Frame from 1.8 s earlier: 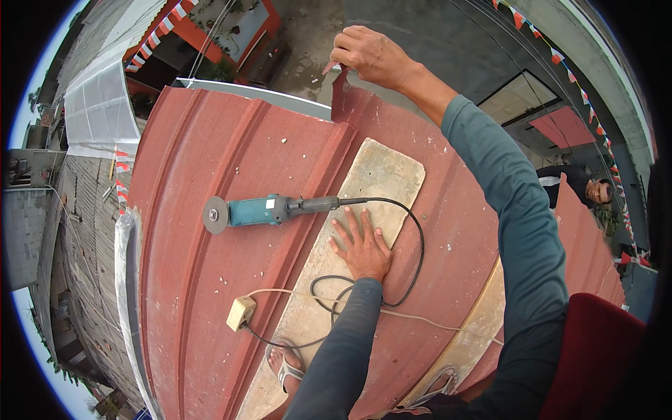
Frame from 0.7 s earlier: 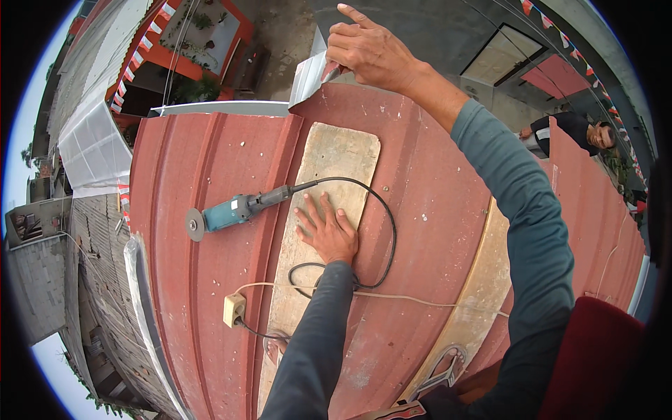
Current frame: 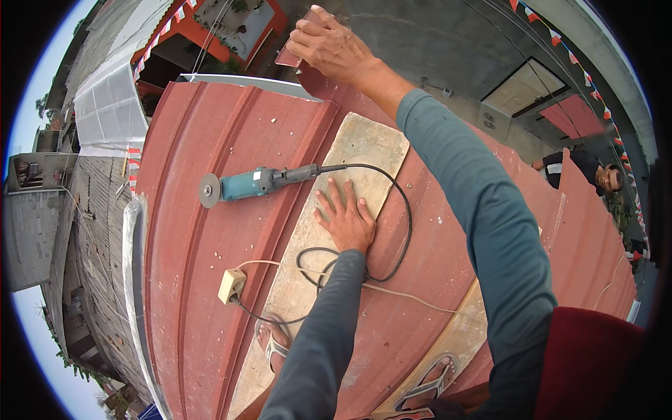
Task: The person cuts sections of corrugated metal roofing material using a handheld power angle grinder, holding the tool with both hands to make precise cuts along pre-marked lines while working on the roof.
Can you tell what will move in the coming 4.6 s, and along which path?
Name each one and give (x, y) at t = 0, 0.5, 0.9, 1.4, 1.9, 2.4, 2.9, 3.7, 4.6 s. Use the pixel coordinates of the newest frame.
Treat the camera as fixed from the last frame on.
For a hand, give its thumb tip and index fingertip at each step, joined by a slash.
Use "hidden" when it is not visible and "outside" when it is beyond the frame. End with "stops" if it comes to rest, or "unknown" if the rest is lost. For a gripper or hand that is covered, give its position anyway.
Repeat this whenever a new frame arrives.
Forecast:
teal angle grinder: (257, 182) (253, 184) (256, 177) (508, 149) (549, 242) (531, 246) (513, 221) (355, 122) (353, 126)
red corrugated metal roofing sheet: (425, 215) (420, 245) stops
right hand: (306, 46)/(299, 44) (285, 184)/(285, 165) (295, 193)/(296, 167) (518, 227)/(533, 192) (535, 308)/(544, 287) (516, 311)/(523, 293) (508, 288)/(520, 261) (388, 162)/(403, 143) (386, 163)/(391, 147)

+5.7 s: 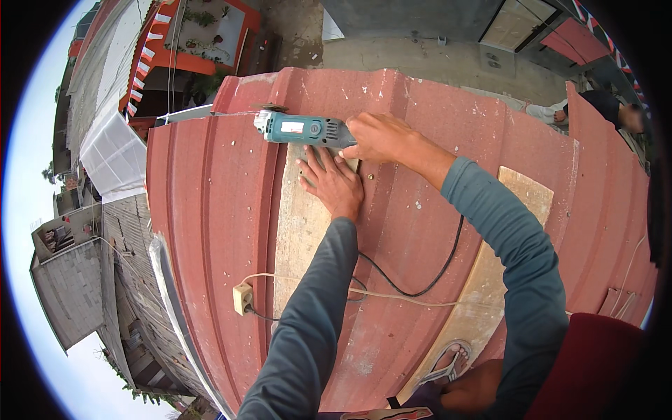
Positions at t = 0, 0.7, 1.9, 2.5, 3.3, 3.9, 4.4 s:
teal angle grinder: (302, 129) (303, 129) (302, 127) (299, 132) (463, 102) (543, 214) (513, 208)
left hand: (338, 158)/(319, 145) (339, 157)/(320, 147) (340, 158)/(321, 147) (342, 160)/(321, 150) (341, 154)/(321, 140) (355, 162)/(324, 141) (382, 184)/(329, 161)
right hand: (350, 155)/(360, 136) (347, 156)/(359, 134) (351, 155)/(362, 131) (351, 160)/(362, 131) (490, 172)/(505, 159) (544, 282)/(554, 265) (527, 265)/(540, 242)

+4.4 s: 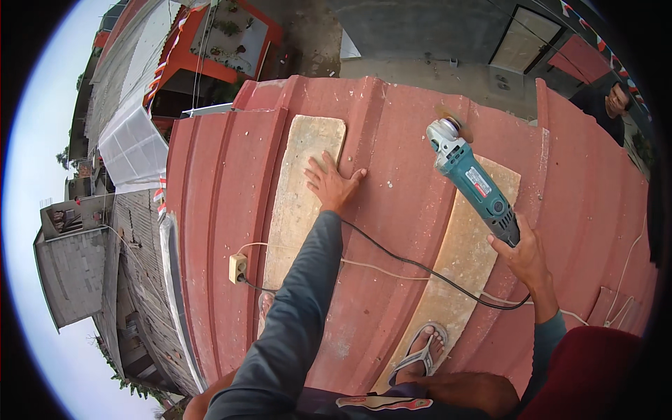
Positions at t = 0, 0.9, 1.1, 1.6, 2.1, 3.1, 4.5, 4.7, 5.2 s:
teal angle grinder: (476, 184) (360, 123) (331, 118) (315, 126) (310, 124) (313, 124) (323, 120) (325, 124) (329, 122)
right hand: (493, 237)/(508, 217) (397, 156)/(413, 136) (369, 144)/(383, 124) (349, 147)/(360, 127) (348, 144)/(356, 130) (348, 144)/(355, 126) (360, 142)/(368, 125) (361, 146)/(370, 126) (365, 145)/(374, 126)

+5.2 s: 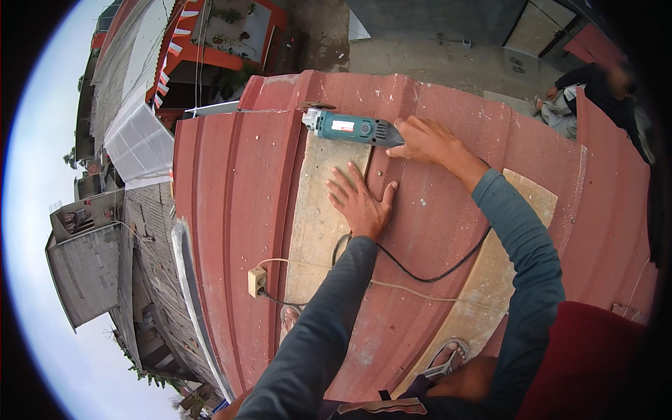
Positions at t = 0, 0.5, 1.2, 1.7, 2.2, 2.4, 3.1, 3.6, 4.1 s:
teal angle grinder: (351, 127) (357, 128) (353, 124) (358, 123) (469, 141) (503, 173) (368, 125) (333, 128) (330, 129)
wide pale wooden plank: (316, 233) (316, 233) (316, 233) (316, 233) (301, 239) (308, 238) stops
right hand: (394, 155)/(403, 131) (400, 154)/(411, 132) (397, 150)/(408, 128) (403, 154)/(415, 130) (493, 224)/(511, 203) (520, 256)/(531, 236) (420, 165)/(438, 141) (377, 154)/(387, 132) (374, 153)/(380, 136)

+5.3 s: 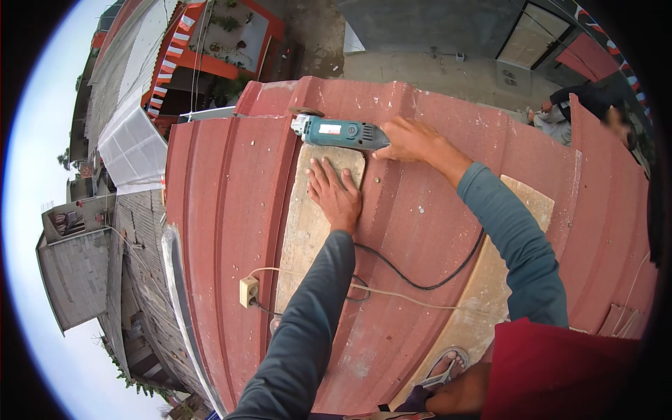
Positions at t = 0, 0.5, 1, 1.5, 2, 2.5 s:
teal angle grinder: (338, 131) (359, 110) (352, 121) (343, 133) (366, 163) (362, 98)
right hand: (381, 157)/(392, 138) (403, 147)/(417, 129) (397, 154)/(412, 135) (398, 173)/(412, 142) (410, 230)/(421, 214) (419, 139)/(434, 133)

